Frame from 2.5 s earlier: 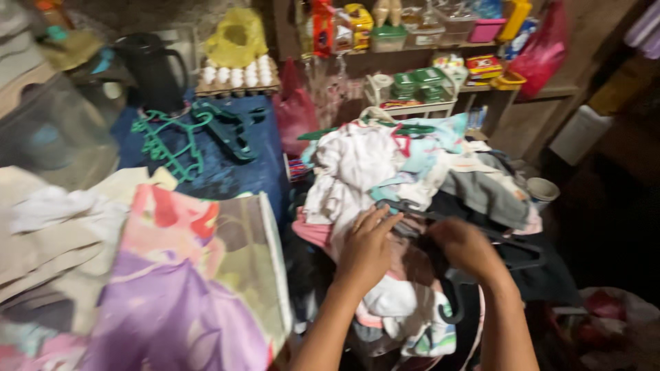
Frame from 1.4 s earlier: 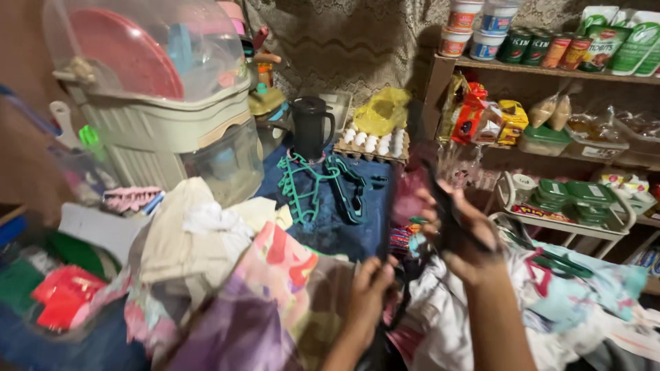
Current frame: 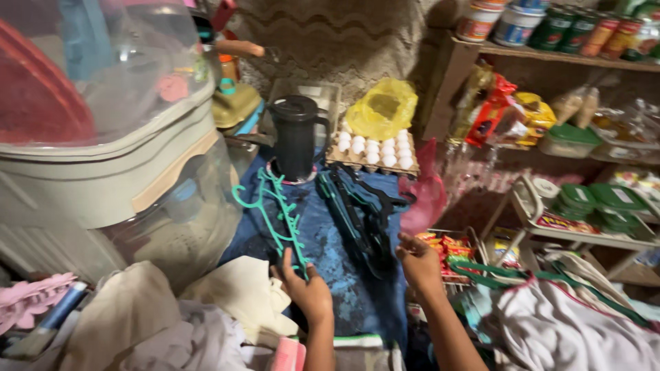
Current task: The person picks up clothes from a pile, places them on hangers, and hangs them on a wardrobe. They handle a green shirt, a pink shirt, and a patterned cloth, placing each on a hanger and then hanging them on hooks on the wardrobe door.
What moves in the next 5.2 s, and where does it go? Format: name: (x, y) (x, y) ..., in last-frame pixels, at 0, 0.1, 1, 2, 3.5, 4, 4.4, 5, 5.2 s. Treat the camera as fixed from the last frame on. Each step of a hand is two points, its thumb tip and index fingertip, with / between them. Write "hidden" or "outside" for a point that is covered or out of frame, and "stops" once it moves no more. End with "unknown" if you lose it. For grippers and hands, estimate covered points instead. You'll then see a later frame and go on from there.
small cream cloth: (648, 324) (648, 324) (648, 324) (648, 324) outside outside (421, 358) (241, 287) (251, 295)
green plastic hanger: (547, 283) (547, 283) (556, 277) outside outside outside stops
white top with red trim: (572, 330) (572, 330) (572, 330) outside (557, 347) (551, 350) stops
left hand: (310, 264)/(286, 250) (316, 267)/(289, 256) outside outside outside outside outside/(398, 342) (250, 319)/(243, 295) (251, 323)/(243, 287)
right hand: (397, 248)/(399, 235) (406, 248)/(408, 234) outside outside outside outside outside/(454, 349) outside/(377, 321) (445, 370)/(414, 321)

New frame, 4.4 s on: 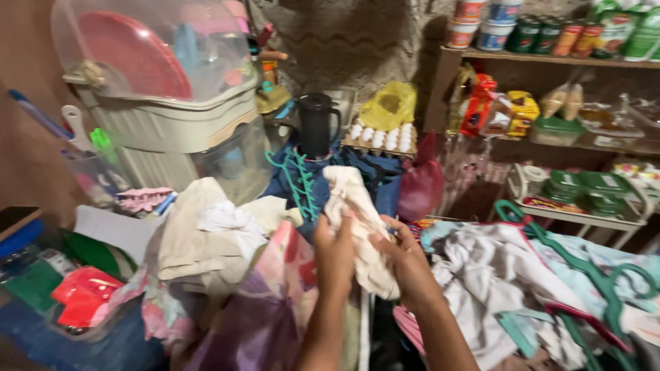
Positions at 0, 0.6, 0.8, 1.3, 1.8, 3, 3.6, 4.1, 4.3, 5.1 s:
small cream cloth: (361, 227) (266, 215) (271, 214) (263, 217) stops
green plastic hanger: (583, 268) (583, 268) (583, 268) (583, 268) (578, 285) (566, 240) outside outside outside outside
white top with red trim: (500, 283) (500, 283) (500, 283) (487, 286) (476, 284) (480, 280) (470, 299) (472, 299) (477, 297) (498, 300)
left hand: (351, 217)/(343, 208) (268, 233)/(265, 221) (267, 227)/(264, 207) (499, 262)/(510, 227) (565, 323)/(557, 290) (454, 215)/(455, 197) (550, 311)/(533, 287) (554, 307)/(536, 302) (567, 301)/(565, 286) (628, 298)/(637, 271)
right hand: (379, 236)/(379, 218) (341, 212)/(332, 196) (363, 214)/(355, 200) (598, 277)/(592, 259) (601, 323)/(608, 314) (608, 281)/(597, 263) outside outside (623, 267)/(637, 274) (637, 272)/(647, 282)

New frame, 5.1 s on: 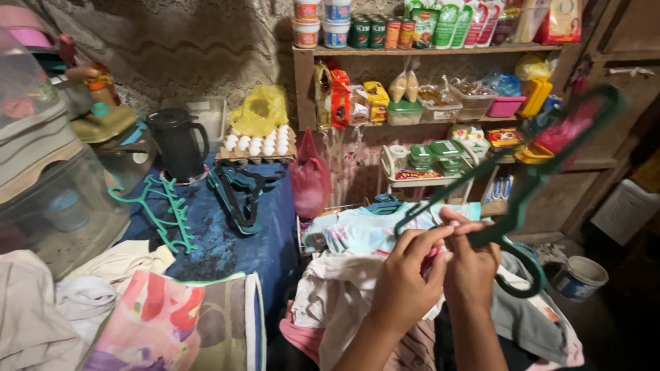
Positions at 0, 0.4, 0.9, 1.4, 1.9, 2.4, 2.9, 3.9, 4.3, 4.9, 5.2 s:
green plastic hanger: (510, 196) (437, 166) (329, 224) (337, 214) (443, 180) (283, 173) (198, 187) (246, 182) (251, 185) stops
white top with red trim: (351, 289) (345, 301) (345, 301) (345, 301) (374, 307) (199, 217) (64, 285) (107, 264) stops
light blue patterned shirt: (366, 229) (366, 229) (366, 229) (366, 229) (366, 229) (366, 229) (366, 229) (366, 229) (366, 229) (366, 229) (352, 224)
left hand: (444, 252)/(446, 228) (346, 228)/(326, 197) (210, 213)/(277, 215) (279, 222)/(303, 231) (369, 294)/(365, 254) (149, 201)/(151, 188) (92, 283)/(96, 284) (238, 203)/(235, 200) (238, 200)/(228, 196) (389, 257)/(381, 230) (391, 263)/(384, 236)
right hand: (456, 223)/(462, 230) (405, 207)/(410, 191) (336, 244)/(329, 248) (397, 212)/(382, 196) (430, 236)/(432, 215) (288, 234)/(288, 211) (198, 239)/(199, 218) (270, 198)/(290, 187) (289, 181)/(300, 167) (418, 194)/(418, 185) (419, 211)/(431, 202)

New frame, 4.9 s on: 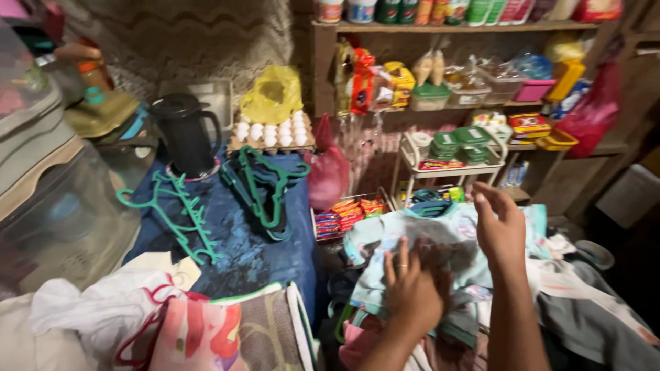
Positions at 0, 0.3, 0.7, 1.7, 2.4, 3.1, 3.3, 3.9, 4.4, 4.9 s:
light blue patterned shirt: (443, 258) (449, 262) (446, 262) (449, 281) (432, 274) (454, 265) (451, 267) (439, 266) (455, 268) (470, 280)
blue plastic hanger: (431, 208) (431, 208) (440, 193) (510, 257) (502, 252) (523, 230) (526, 231) (533, 226) (527, 215) (523, 161)
green plastic hanger: hidden hidden hidden (469, 239) (469, 233) (486, 195) (491, 192) hidden hidden hidden
left hand: (450, 273)/(439, 242) (451, 279)/(440, 248) (448, 281)/(439, 248) (400, 259)/(410, 231) (361, 243)/(365, 228) (455, 247)/(448, 220) (454, 246)/(447, 220) (416, 220)/(414, 214) (452, 241)/(451, 236) (510, 262)/(496, 227)
right hand: (476, 198)/(474, 187) (462, 212)/(472, 200) (460, 211)/(478, 192) (547, 234)/(543, 225) (557, 236)/(562, 212) (544, 223)/(561, 207) (551, 214)/(569, 214) (589, 217)/(593, 217) (585, 207)/(593, 199) (602, 146)/(588, 141)

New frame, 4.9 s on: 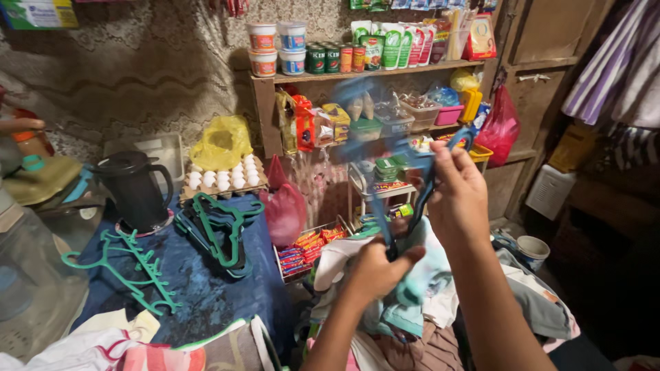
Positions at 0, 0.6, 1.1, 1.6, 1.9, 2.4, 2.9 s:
light blue patterned shirt: (412, 283) (417, 289) (401, 280) stops
blue plastic hanger: (397, 170) (511, 217) (503, 239) (399, 231) (291, 223) (226, 212) (223, 225)
left hand: (417, 253)/(406, 227) (423, 233)/(434, 244) (408, 226)/(414, 228) (368, 256)/(385, 264) (264, 246)/(287, 243) (218, 228)/(218, 226) (204, 236)/(203, 240)
right hand: (447, 151)/(439, 149) (485, 175)/(470, 163) (482, 187)/(469, 177) (417, 175)/(407, 164) (325, 186)/(321, 177) (267, 209)/(270, 194) (239, 250)/(246, 243)

